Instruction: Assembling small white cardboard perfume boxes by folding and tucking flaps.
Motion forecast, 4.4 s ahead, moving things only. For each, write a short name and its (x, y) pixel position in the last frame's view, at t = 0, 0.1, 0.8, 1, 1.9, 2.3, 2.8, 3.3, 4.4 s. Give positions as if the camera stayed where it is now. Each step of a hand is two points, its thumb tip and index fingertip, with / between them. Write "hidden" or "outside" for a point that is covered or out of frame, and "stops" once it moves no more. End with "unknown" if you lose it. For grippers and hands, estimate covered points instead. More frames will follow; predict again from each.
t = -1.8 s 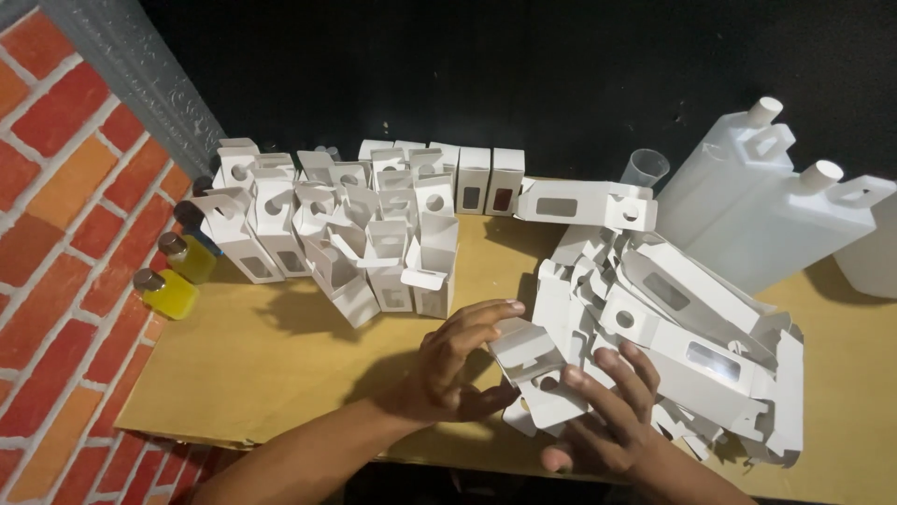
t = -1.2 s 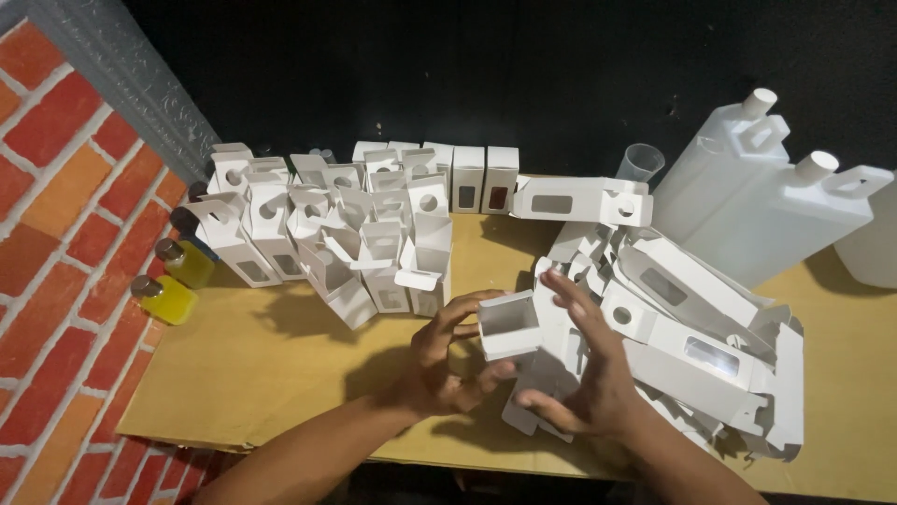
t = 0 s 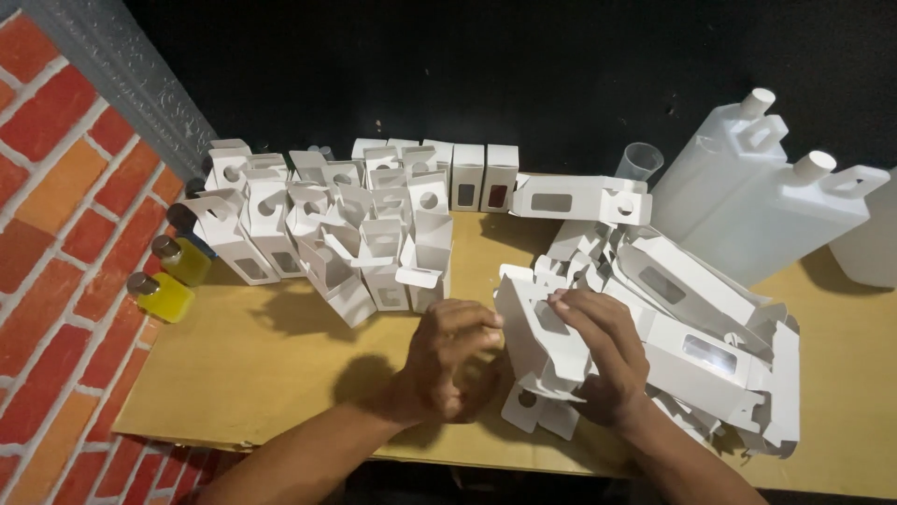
small white cardboard perfume box: (540, 330) (540, 334) (535, 348) (537, 351) (531, 352) (517, 374) (524, 365) (542, 357) (532, 356)
left hand: (501, 371)/(495, 344) (503, 365)/(505, 362) (525, 368)/(534, 378) (530, 388)/(502, 354) (524, 383)/(511, 332) (461, 401)/(494, 350) (479, 352)/(511, 331) (527, 403)/(524, 360) (516, 378)/(500, 370)
right hand: (520, 384)/(559, 305) (525, 369)/(560, 300) (526, 372)/(553, 335) (531, 374)/(566, 336) (533, 386)/(566, 329) (517, 402)/(533, 320) (522, 394)/(564, 321) (538, 389)/(567, 315) (525, 381)/(565, 371)

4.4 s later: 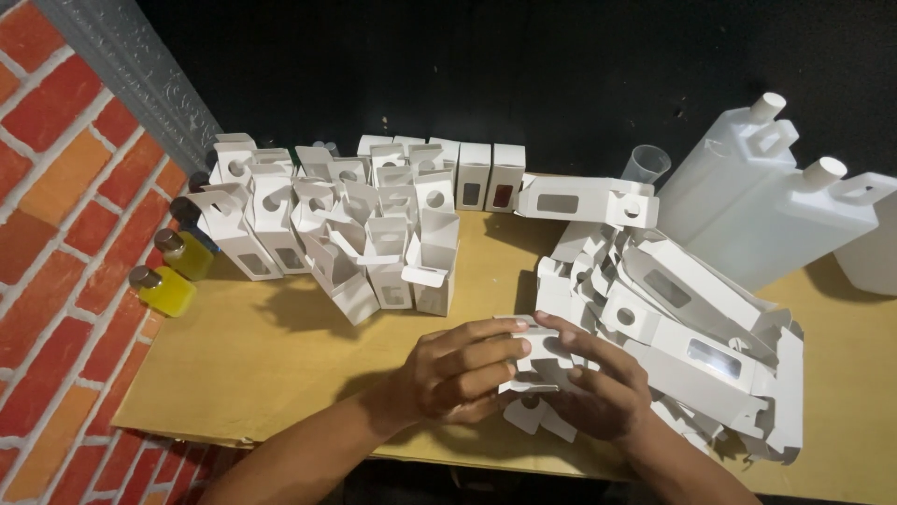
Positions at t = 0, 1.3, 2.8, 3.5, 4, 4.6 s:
small white cardboard perfume box: (540, 358) (533, 348) (525, 343) (523, 337) (528, 340) (535, 340)
left hand: (523, 380)/(508, 372) (522, 370)/(517, 382) (509, 387)/(512, 374) (516, 364)/(497, 384) (522, 379)/(526, 384) (526, 402)/(532, 410)
right hand: (531, 383)/(573, 373) (558, 383)/(560, 385) (536, 375)/(547, 384) (534, 378)/(536, 367) (532, 378)/(537, 369) (550, 377)/(551, 365)

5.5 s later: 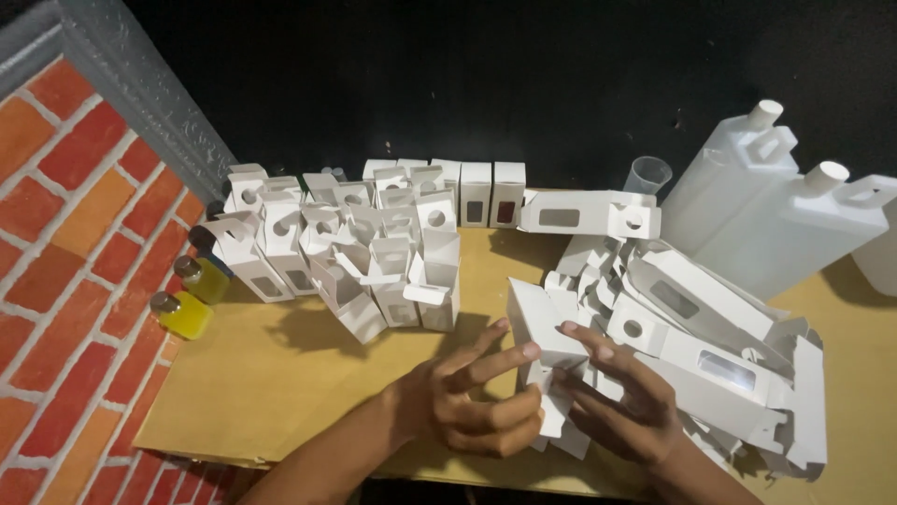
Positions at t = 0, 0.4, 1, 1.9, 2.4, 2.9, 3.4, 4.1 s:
small white cardboard perfume box: (548, 344) (539, 342) (535, 348) (529, 349) (529, 349) (527, 347) (531, 361) (523, 347)
left hand: (537, 407)/(531, 418) (534, 386)/(535, 401) (530, 399)/(525, 405) (524, 399)/(520, 408) (527, 400)/(525, 406) (526, 399)/(523, 402) (518, 386)/(512, 381) (536, 366)/(523, 374)
right hand: (566, 378)/(567, 377) (553, 376)/(562, 388) (548, 376)/(570, 405) (542, 386)/(572, 411) (546, 394)/(599, 368) (548, 383)/(576, 369) (555, 381)/(557, 377) (547, 390)/(551, 387)

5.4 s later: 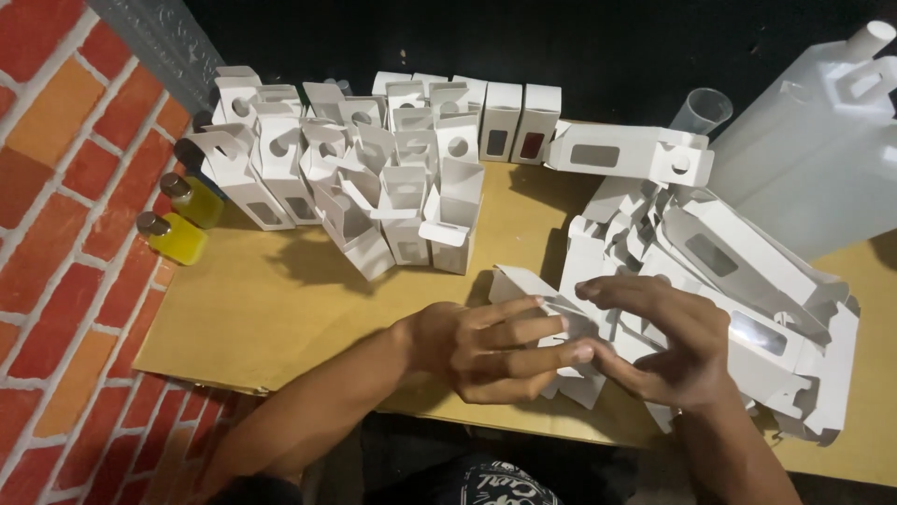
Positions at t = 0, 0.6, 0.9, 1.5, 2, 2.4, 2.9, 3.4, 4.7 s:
small white cardboard perfume box: (544, 317) (541, 314) (537, 315) (544, 320) (549, 307) (549, 315) (550, 292) (547, 293) (546, 285)
left hand: (551, 359)/(550, 363) (556, 364)/(562, 362) (553, 359)/(560, 357) (543, 356)/(559, 352) (527, 353)/(530, 310) (520, 355)/(530, 315) (530, 321)/(548, 324) (533, 325)/(539, 325) (534, 325)/(539, 315)
right hand: (582, 342)/(589, 301) (573, 345)/(571, 324) (575, 340)/(571, 330) (586, 344)/(574, 343) (587, 360)/(596, 313) (569, 346)/(578, 305) (565, 331)/(569, 300) (553, 348)/(557, 302) (587, 342)/(575, 340)

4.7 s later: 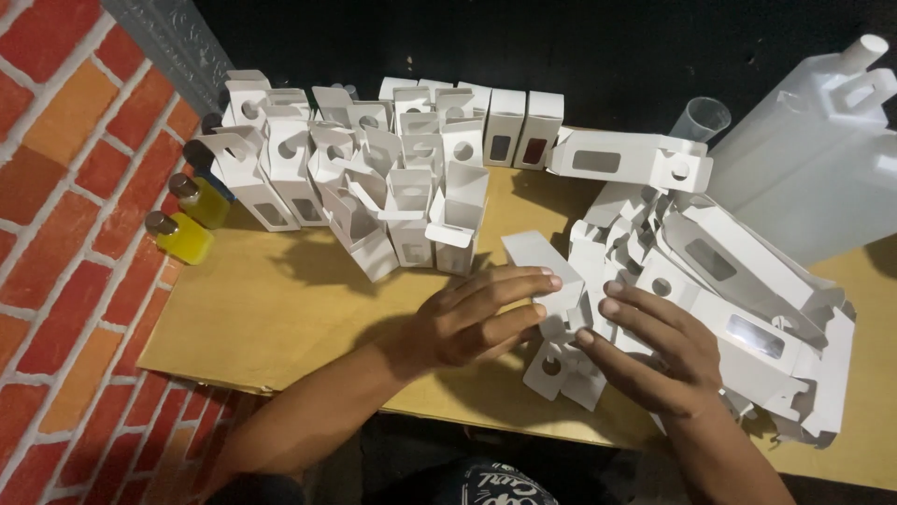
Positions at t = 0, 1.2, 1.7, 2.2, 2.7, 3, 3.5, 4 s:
small white cardboard perfume box: (549, 285) (542, 288) (549, 293) (545, 284) (547, 290) (552, 296) (559, 273) (579, 262)
left hand: (538, 325)/(543, 314) (555, 339)/(550, 343) (542, 334)/(536, 335) (540, 338)/(532, 340) (535, 344)/(530, 342) (535, 339)/(526, 346) (541, 336)/(548, 347) (526, 377)/(530, 229)
right hand: (590, 341)/(578, 339) (565, 348)/(573, 350) (578, 342)/(579, 353) (581, 337)/(591, 351) (576, 333)/(586, 350) (580, 350)/(650, 408) (563, 348)/(585, 295) (567, 354)/(560, 351)

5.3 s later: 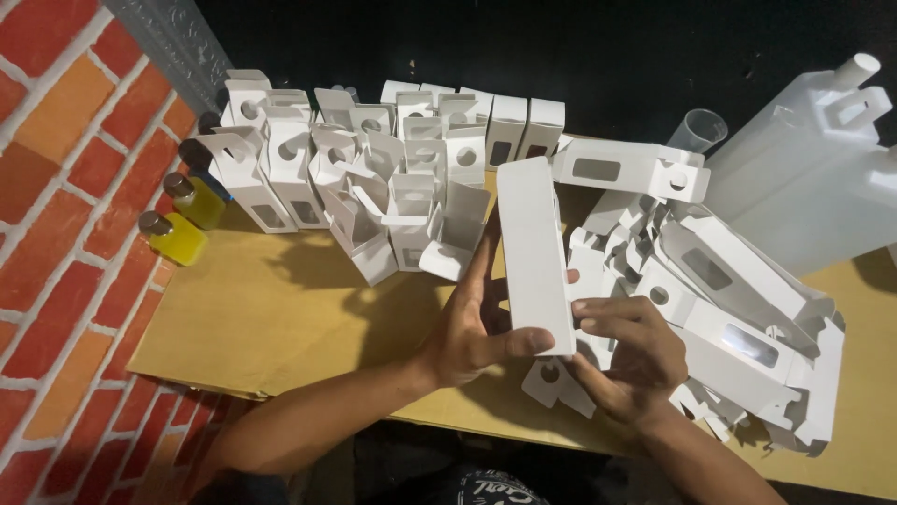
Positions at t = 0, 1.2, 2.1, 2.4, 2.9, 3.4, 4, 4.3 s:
small white cardboard perfume box: (535, 262) (515, 308) (516, 283) (519, 276) (526, 274) (532, 288) (558, 292) (571, 289)
left hand: (547, 343)/(528, 218) (487, 297)/(574, 368) (541, 370)/(544, 312) (535, 340)/(488, 357) (537, 337)/(549, 294) (542, 362)/(554, 306) (561, 349)/(542, 294) (542, 348)/(512, 218)
right hand: (568, 346)/(591, 325) (570, 383)/(580, 359) (563, 345)/(622, 362) (558, 340)/(594, 324) (578, 340)/(602, 350) (589, 348)/(613, 341) (574, 368)/(559, 316) (596, 351)/(582, 303)

